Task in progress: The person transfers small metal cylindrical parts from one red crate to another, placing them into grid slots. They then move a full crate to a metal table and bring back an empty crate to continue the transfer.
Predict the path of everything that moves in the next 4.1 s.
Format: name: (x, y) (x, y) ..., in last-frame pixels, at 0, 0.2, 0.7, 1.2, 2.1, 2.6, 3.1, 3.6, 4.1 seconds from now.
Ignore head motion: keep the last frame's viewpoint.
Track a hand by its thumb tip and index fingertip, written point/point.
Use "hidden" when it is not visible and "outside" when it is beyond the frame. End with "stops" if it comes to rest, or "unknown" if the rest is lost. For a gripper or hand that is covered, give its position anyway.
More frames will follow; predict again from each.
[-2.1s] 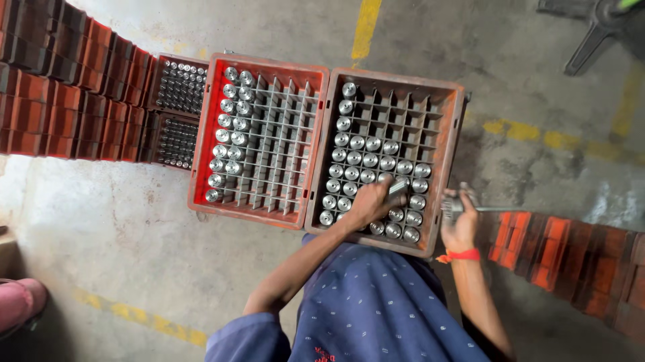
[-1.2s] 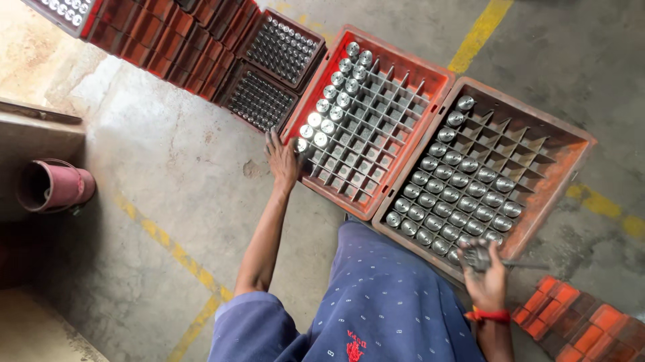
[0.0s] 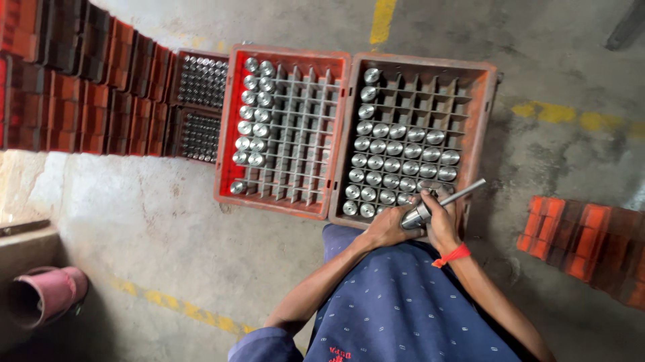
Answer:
metal gauge tool with long rod: (433, 206) (474, 203) (470, 210) (450, 202) (428, 190) (436, 199) (443, 193) (488, 195) (480, 207)
shiny metal cylinder: (411, 218) (417, 192) (458, 126) stops
shiny metal cylinder: (238, 187) (238, 187) (238, 187) (295, 192) (399, 200) (415, 205) (422, 202) (385, 118) (387, 99)
left hand: (420, 235)/(417, 209) (426, 204)/(415, 179) (423, 154)/(425, 141) (249, 170)/(231, 170) (405, 211)/(400, 192) (413, 218)/(417, 197) (422, 219)/(421, 199) (386, 133)/(378, 106) (318, 155)/(316, 137)
right hand: (424, 193)/(424, 188) (478, 185)/(478, 180) (475, 193)/(473, 188) (455, 183)/(444, 189) (419, 174)/(420, 170) (431, 180)/(431, 175) (434, 180)/(433, 175) (490, 176)/(491, 171) (501, 190)/(486, 192)

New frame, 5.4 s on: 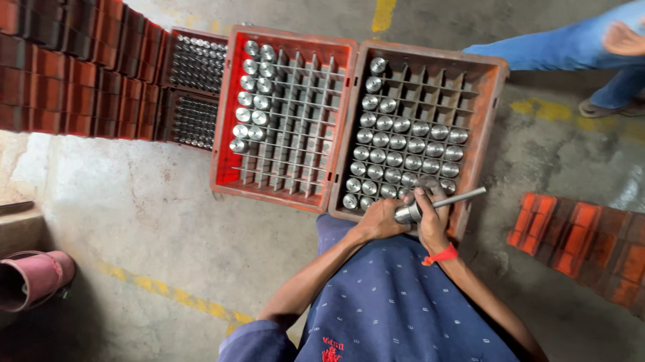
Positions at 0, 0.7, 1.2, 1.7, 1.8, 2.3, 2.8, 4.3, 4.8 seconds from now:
metal gauge tool with long rod: (427, 207) (463, 212) (465, 213) (436, 212) (431, 205) (439, 203) (496, 200) (424, 195) (442, 208)
shiny metal cylinder: (405, 214) (407, 106) stops
shiny metal cylinder: (238, 146) (238, 146) (240, 149) (242, 153) (291, 160) (417, 211) (420, 120) (427, 110) (427, 110)
shiny metal cylinder: (256, 133) (256, 133) (256, 133) (256, 133) (256, 133) (256, 133) (256, 133) (378, 198) (419, 218)
left hand: (409, 228)/(410, 206) (398, 121)/(411, 101) (253, 152)/(233, 137) (261, 157)/(252, 148) (310, 154)/(308, 155) (420, 224)/(419, 207) (423, 133)/(415, 103) (390, 206)/(384, 189) (428, 234)/(420, 212)
right hand: (416, 190)/(417, 185) (465, 195)/(465, 189) (475, 193)/(461, 197) (435, 195)/(428, 196) (428, 190)/(422, 189) (432, 184)/(433, 178) (501, 180)/(501, 176) (424, 177)/(416, 178) (445, 190)/(439, 188)

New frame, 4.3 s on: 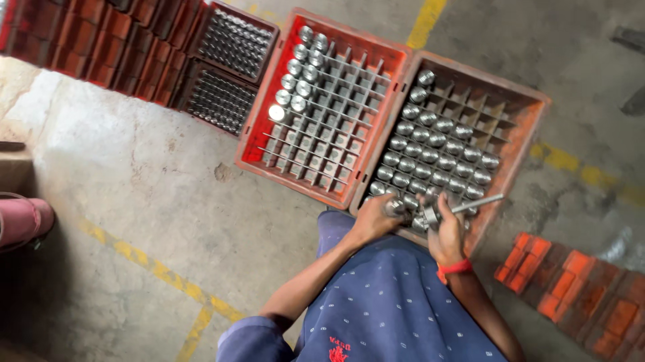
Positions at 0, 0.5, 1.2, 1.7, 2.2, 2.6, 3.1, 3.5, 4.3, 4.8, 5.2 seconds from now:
metal gauge tool with long rod: (439, 213) (454, 230) (481, 252) (460, 231) (435, 223) (441, 219) (511, 236) (482, 246) (455, 238) (438, 214) (448, 230)
shiny metal cylinder: (395, 207) (432, 234) (439, 146) (478, 138) stops
shiny metal cylinder: (276, 113) (276, 113) (276, 113) (277, 111) (334, 153) (419, 223) (462, 177) (496, 145) stops
shiny metal cylinder: (298, 103) (298, 103) (298, 103) (298, 103) (298, 103) (298, 103) (298, 103) (298, 103) (294, 110) (409, 218) (426, 233)
left hand: (403, 218)/(400, 200) (436, 252)/(431, 229) (433, 160)/(441, 143) (282, 120)/(273, 105) (356, 158)/(351, 164) (418, 235)/(420, 212) (465, 191)/(457, 165) (468, 162)/(485, 141) (300, 120)/(287, 106) (410, 230)/(409, 210) (426, 254)/(425, 231)
right hand: (444, 196)/(434, 196) (461, 212)/(454, 209) (496, 238)/(486, 232) (474, 216)/(464, 213) (443, 206)/(438, 205) (448, 199)/(441, 199) (532, 223)/(520, 217) (500, 233)/(490, 226) (467, 218)/(461, 215) (447, 196)/(436, 195) (453, 213)/(441, 212)

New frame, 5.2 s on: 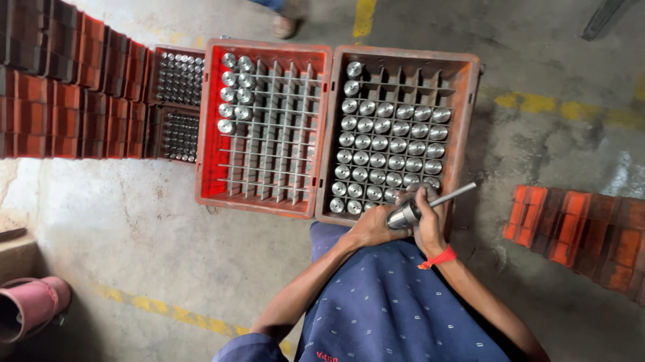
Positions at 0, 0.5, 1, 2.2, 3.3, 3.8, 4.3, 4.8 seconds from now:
metal gauge tool with long rod: (423, 207) (466, 212) (450, 221) (404, 204) (448, 217) (434, 213) (407, 199) (415, 202)
shiny metal cylinder: (401, 217) (369, 90) stops
shiny metal cylinder: (226, 127) (226, 127) (226, 127) (384, 213) (370, 68) stops
shiny metal cylinder: (243, 113) (243, 113) (243, 113) (243, 113) (243, 113) (245, 109) (345, 185) (396, 212)
left hand: (408, 237)/(404, 214) (358, 104)/(383, 77) (271, 135)/(260, 118) (392, 225)/(388, 205) (337, 116)/(334, 104) (259, 109)/(244, 101) (362, 191)/(354, 177) (403, 230)/(399, 205)
right hand: (423, 190)/(413, 191) (483, 193)/(470, 189) (464, 202)/(453, 197) (407, 183)/(398, 186) (463, 197)/(451, 193) (445, 194)/(435, 194) (410, 180)/(402, 182) (416, 183)/(406, 188)

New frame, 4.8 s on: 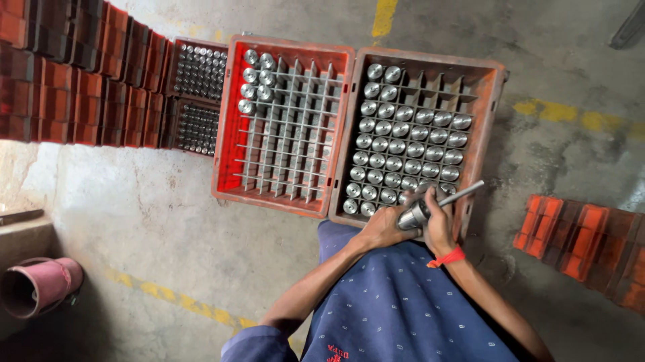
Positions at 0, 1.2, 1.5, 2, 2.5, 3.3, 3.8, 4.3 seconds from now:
metal gauge tool with long rod: (429, 208) (458, 218) (453, 224) (432, 207) (442, 211) (491, 213) (471, 226) (450, 225)
shiny metal cylinder: (410, 217) (408, 93) stops
shiny metal cylinder: (246, 107) (251, 104) (247, 118) (408, 216) (421, 216) (407, 82) (412, 74) (412, 74)
left hand: (416, 235)/(413, 210) (264, 109)/(248, 98) (258, 128)/(249, 113) (414, 230)/(412, 211) (421, 234)/(413, 223) (399, 96)/(401, 70) (308, 99)/(290, 84) (273, 97)/(257, 87)
right hand: (432, 189)/(421, 193) (471, 198)/(461, 195) (462, 203)/(455, 201) (438, 187)/(426, 189) (446, 191)/(433, 193) (512, 196)/(497, 190) (486, 204)/(470, 200) (461, 201)/(450, 200)

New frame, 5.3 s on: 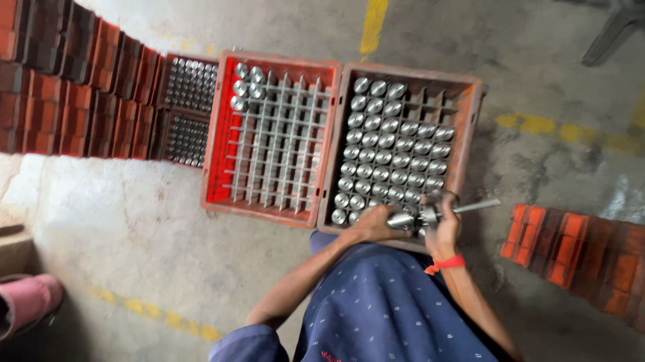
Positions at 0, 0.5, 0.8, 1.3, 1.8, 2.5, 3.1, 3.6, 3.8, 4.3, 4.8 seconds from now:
metal gauge tool with long rod: (438, 213) (459, 221) (451, 229) (431, 221) (406, 209) (438, 212) (460, 227) (443, 235) (434, 234) (418, 217) (412, 215)
shiny metal cylinder: (400, 219) (407, 109) stops
shiny metal cylinder: (238, 103) (238, 103) (238, 103) (239, 101) (341, 195) (398, 222) (414, 91) stops
shiny metal cylinder: (257, 90) (257, 90) (257, 90) (257, 90) (257, 90) (257, 90) (257, 90) (257, 90) (258, 89) (303, 148) (381, 222)
left hand: (407, 235)/(402, 212) (401, 114)/(416, 94) (317, 105)/(307, 87) (254, 100)/(236, 89) (356, 205)/(353, 195) (400, 237)/(398, 219) (392, 99)/(385, 81) (271, 96)/(245, 75) (274, 86)/(259, 78) (327, 144)/(327, 147) (386, 233)/(381, 211)
right hand: (452, 195)/(440, 193) (475, 203)/(459, 199) (468, 208)/(453, 204) (441, 204)/(428, 203) (409, 189)/(398, 191) (453, 194)/(440, 192) (474, 210)/(459, 206) (459, 217)/(446, 212) (448, 215)/(434, 213) (427, 200)/(416, 199) (422, 193)/(408, 195)

